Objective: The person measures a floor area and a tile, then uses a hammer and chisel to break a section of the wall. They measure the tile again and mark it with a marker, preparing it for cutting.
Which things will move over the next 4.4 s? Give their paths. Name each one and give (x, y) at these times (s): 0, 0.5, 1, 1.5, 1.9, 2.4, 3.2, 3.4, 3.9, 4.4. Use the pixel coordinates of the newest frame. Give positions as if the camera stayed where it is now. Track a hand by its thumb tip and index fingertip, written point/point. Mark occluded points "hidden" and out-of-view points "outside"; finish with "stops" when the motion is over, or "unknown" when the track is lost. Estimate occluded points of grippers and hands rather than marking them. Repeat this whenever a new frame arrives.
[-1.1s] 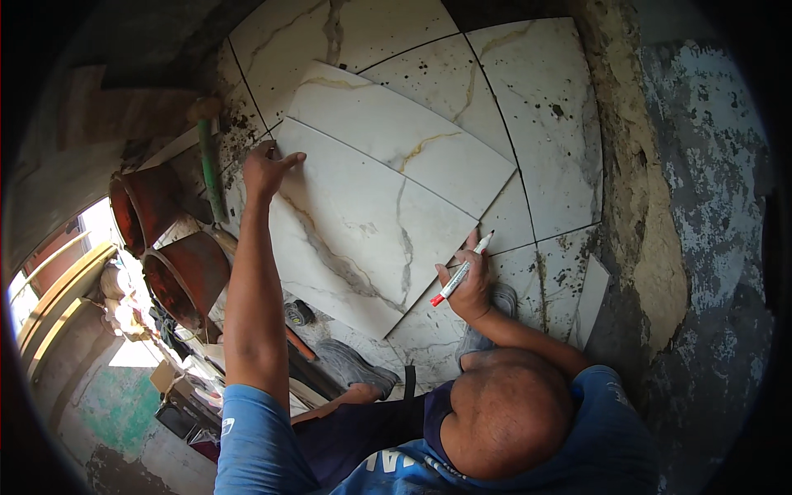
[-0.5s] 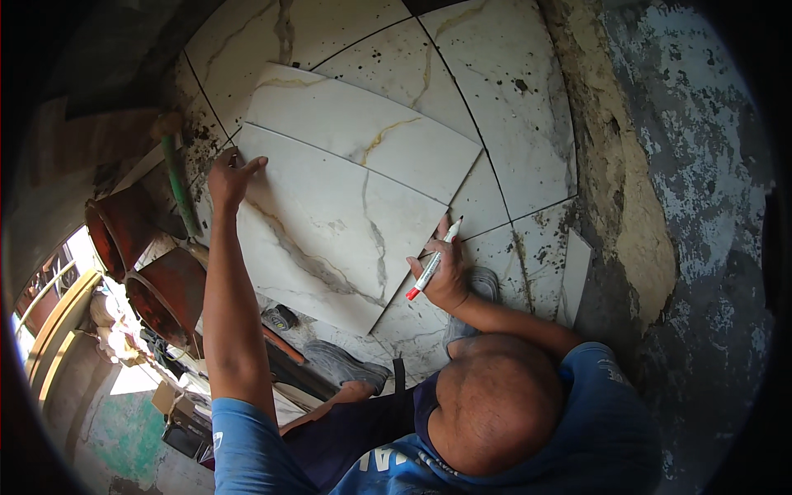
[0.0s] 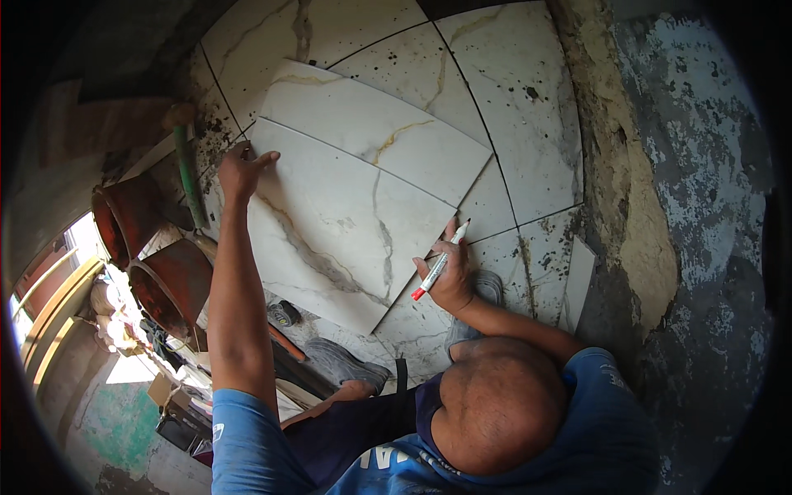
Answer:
white marker with red cap: (441, 260) (444, 258) (471, 250) (333, 99) (278, 80) (271, 83) (320, 111) (356, 134) (471, 204) (475, 195)
right hand: (416, 264)/(436, 246) (420, 260)/(440, 244) (448, 246)/(466, 227) (307, 115)/(313, 104) (265, 101)/(272, 96) (262, 102)/(268, 97) (309, 129)/(313, 117) (344, 146)/(345, 136) (455, 209)/(453, 195) (464, 207)/(465, 199)

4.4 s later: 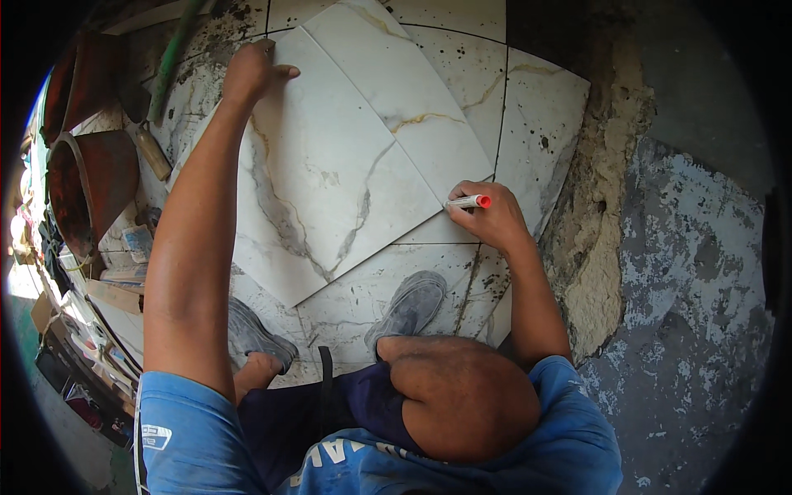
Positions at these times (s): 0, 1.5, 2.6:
white marker with red cap: (468, 202) (344, 29) (478, 235)
right hand: (455, 208)/(455, 202) (327, 36)/(318, 23) (463, 229)/(460, 245)

